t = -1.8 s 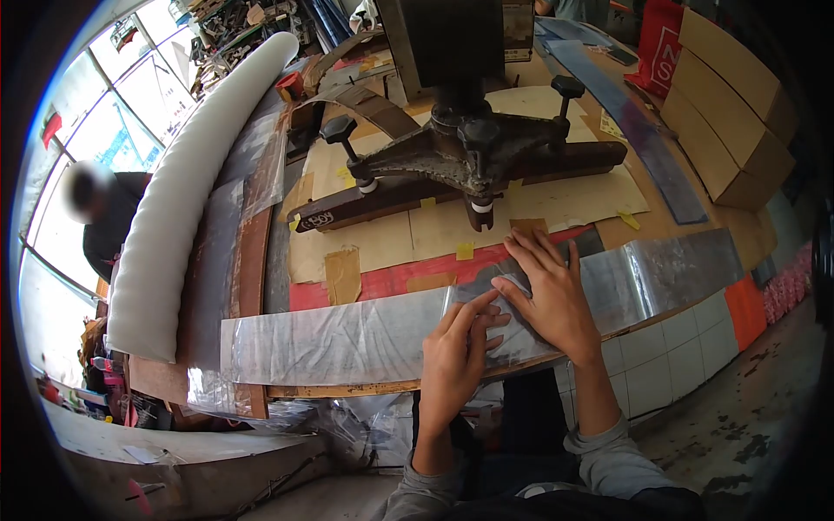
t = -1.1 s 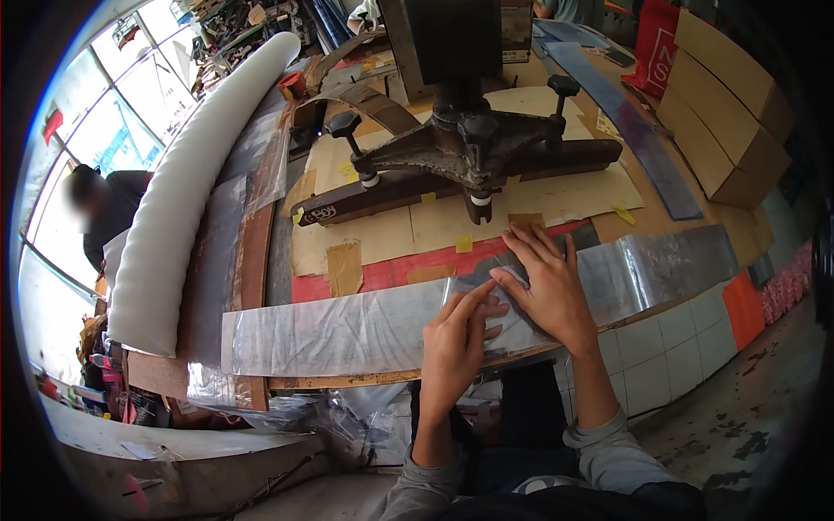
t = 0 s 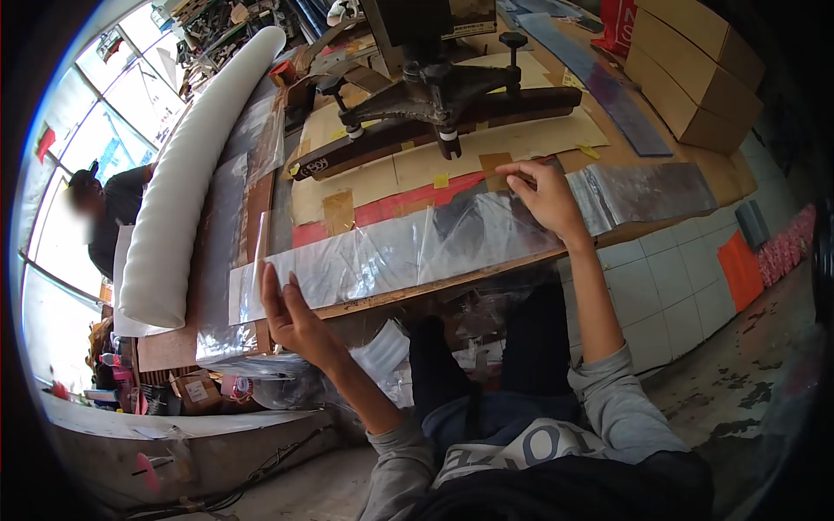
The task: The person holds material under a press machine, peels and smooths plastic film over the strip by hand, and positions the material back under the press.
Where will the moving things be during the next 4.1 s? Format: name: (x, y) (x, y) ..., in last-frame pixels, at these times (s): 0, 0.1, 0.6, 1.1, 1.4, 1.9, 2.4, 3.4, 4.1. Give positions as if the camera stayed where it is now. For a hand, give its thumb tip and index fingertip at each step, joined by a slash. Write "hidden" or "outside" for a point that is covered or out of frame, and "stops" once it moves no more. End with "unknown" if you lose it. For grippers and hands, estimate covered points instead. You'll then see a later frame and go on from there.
clear plastic film sheet: (410, 245) (404, 247) (417, 245) (424, 247) (445, 237) (450, 236) (453, 234) (464, 232) (468, 236)
left hand: (286, 285)/(267, 266) (268, 288)/(245, 271) (260, 294)/(232, 277) (265, 291)/(243, 277) (268, 296)/(247, 284) (255, 307)/(251, 304) (265, 304)/(239, 301) (441, 237)/(422, 202) (433, 207)/(429, 170)
right hand: (509, 176)/(502, 168) (504, 183)/(495, 171) (446, 202)/(422, 203) (467, 194)/(453, 193) (585, 173)/(577, 158) (588, 182)/(586, 171) (592, 178)/(589, 168) (641, 175)/(639, 163) (478, 186)/(459, 184)

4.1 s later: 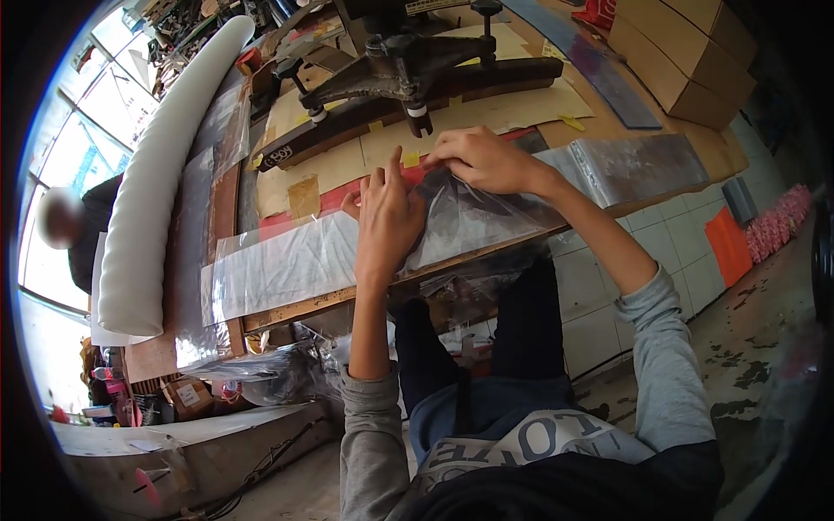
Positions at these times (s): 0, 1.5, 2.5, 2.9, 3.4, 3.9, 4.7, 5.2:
clear plastic film sheet: (443, 219) (459, 211) (445, 218) (443, 218) (453, 219) (453, 211) (510, 191) (478, 225)
left hand: (404, 189)/(397, 150) (402, 204)/(406, 168) (529, 196)/(528, 162) (528, 194)/(526, 165) (545, 201)/(547, 160) (544, 206)/(546, 175) (480, 207)/(475, 197) (451, 216)/(410, 179)
right hand: (452, 164)/(431, 163) (574, 144)/(564, 150) (637, 145)/(638, 140) (685, 147)/(691, 146) (666, 154)/(663, 146) (696, 177)/(701, 170) (530, 41)/(520, 53) (501, 212)/(496, 193)

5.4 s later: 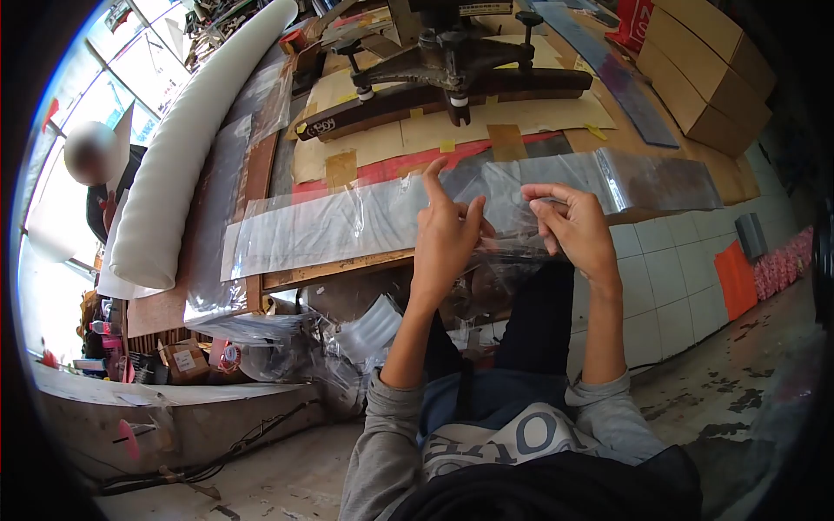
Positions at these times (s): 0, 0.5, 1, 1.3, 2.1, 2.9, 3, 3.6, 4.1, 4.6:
clear plastic film sheet: (502, 219) (499, 213) (498, 214) (490, 204) stops
left hand: (481, 201)/(447, 165) (497, 222)/(461, 172) (498, 231)/(481, 200) (474, 199)/(470, 175) (459, 184)/(455, 167) (448, 178)/(442, 164) stops
right hand: (530, 205)/(523, 194) (521, 185)/(514, 174) (525, 184)/(518, 173) (503, 145)/(500, 138) (494, 142)/(493, 135) (486, 141)/(486, 143) stops

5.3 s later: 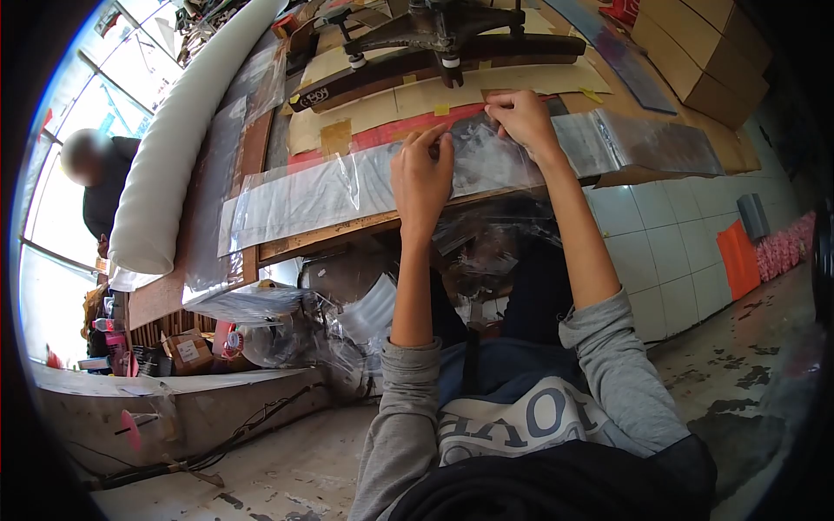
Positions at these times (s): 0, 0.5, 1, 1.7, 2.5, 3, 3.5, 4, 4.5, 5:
right hand: (484, 107)/(486, 104) (484, 105)/(485, 101) (484, 104)/(485, 104) (484, 103)/(484, 101) (496, 124)/(496, 116) (497, 124)/(497, 116) unknown

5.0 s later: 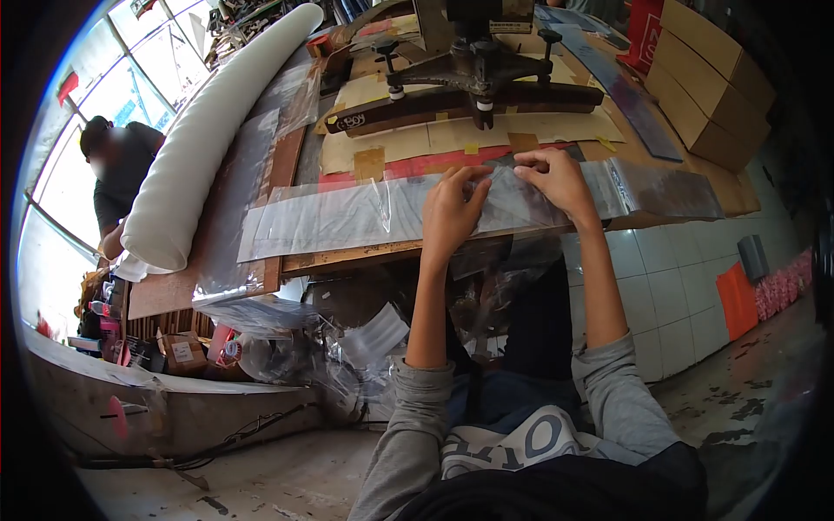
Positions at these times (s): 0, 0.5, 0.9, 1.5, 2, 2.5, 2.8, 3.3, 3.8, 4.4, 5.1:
clear plastic film sheet: (512, 204) (523, 197) (531, 198) (530, 200) (525, 199) (514, 196) (514, 199) (499, 200) stops
left hand: (487, 183)/(486, 170) (481, 184)/(487, 170) (490, 192)/(498, 186) (491, 188)/(496, 184) (485, 179)/(487, 173) (476, 164)/(475, 160) (473, 165)/(467, 155) (471, 152)/(460, 130) (473, 156)/(463, 136) stops
right hand: (516, 170)/(519, 157) (509, 135)/(511, 136) (509, 141)/(513, 127) (528, 131)/(510, 123) (514, 154)/(513, 143) (497, 147)/(494, 131) (499, 140)/(499, 129) (514, 138)/(520, 123) (514, 136)/(510, 118) stops

